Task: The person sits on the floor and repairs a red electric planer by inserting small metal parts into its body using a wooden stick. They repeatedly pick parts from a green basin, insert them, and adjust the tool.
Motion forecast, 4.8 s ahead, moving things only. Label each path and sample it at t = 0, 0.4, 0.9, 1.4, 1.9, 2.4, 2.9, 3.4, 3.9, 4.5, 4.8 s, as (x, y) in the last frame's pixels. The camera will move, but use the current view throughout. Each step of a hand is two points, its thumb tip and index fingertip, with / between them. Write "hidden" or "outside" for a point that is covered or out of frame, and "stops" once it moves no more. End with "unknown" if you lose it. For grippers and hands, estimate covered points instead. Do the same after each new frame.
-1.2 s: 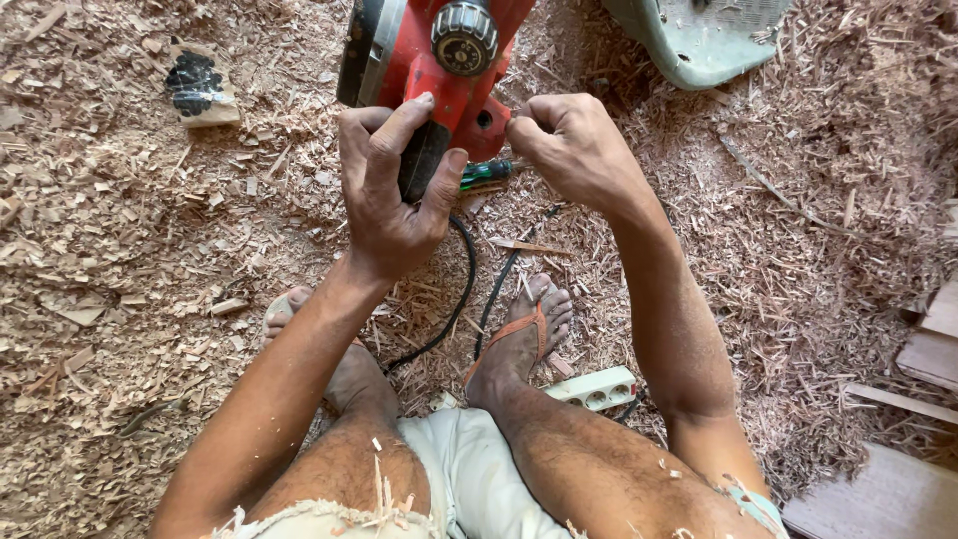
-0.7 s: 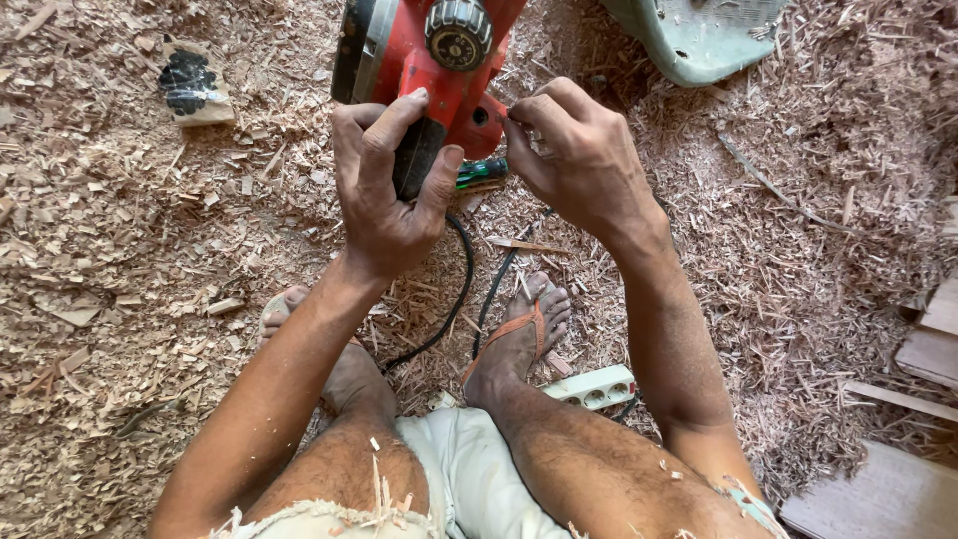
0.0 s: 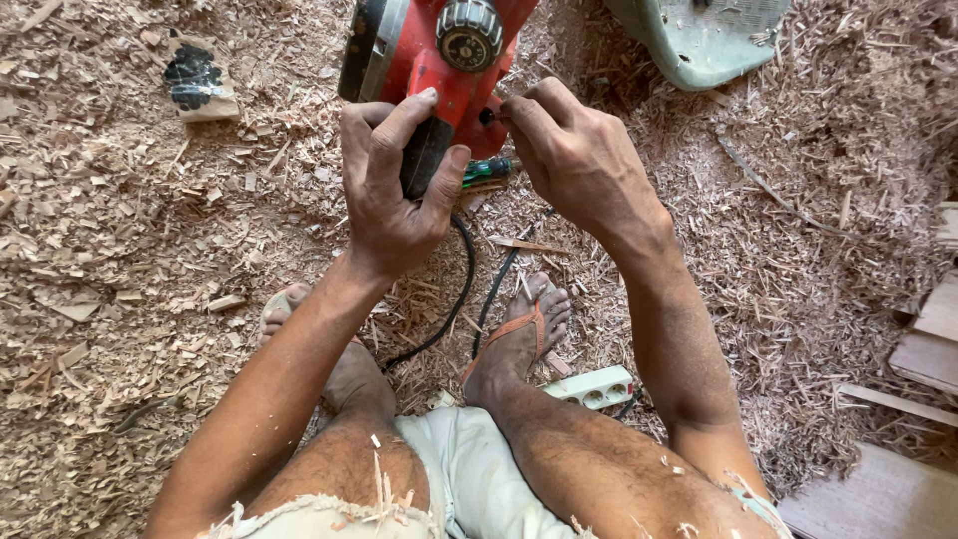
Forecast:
right hand: (508, 128)/(508, 102) (504, 127)/(505, 110) (497, 128)/(493, 92) (493, 139)/(493, 105) (501, 132)/(499, 112) (484, 123)/(483, 106) (508, 124)/(503, 120) (503, 113)/(499, 105) (505, 95)/(498, 97) (500, 103)/(492, 101) (510, 112)/(498, 99)

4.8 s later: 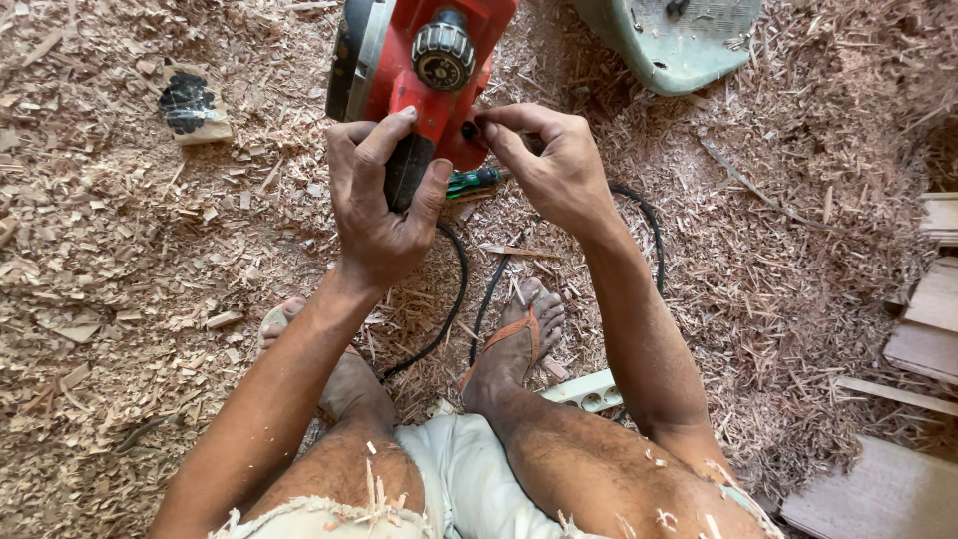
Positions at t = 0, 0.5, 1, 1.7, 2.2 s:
red electric planer: (422, 75) (418, 73) (420, 70) (431, 60) (428, 50)
small black metal part: (469, 130) (467, 131) (468, 125) (468, 129) (556, 124)
right hand: (486, 129)/(475, 117) (479, 130)/(471, 119) (475, 124)/(472, 118) (481, 129)/(482, 121) (557, 171)/(542, 142)

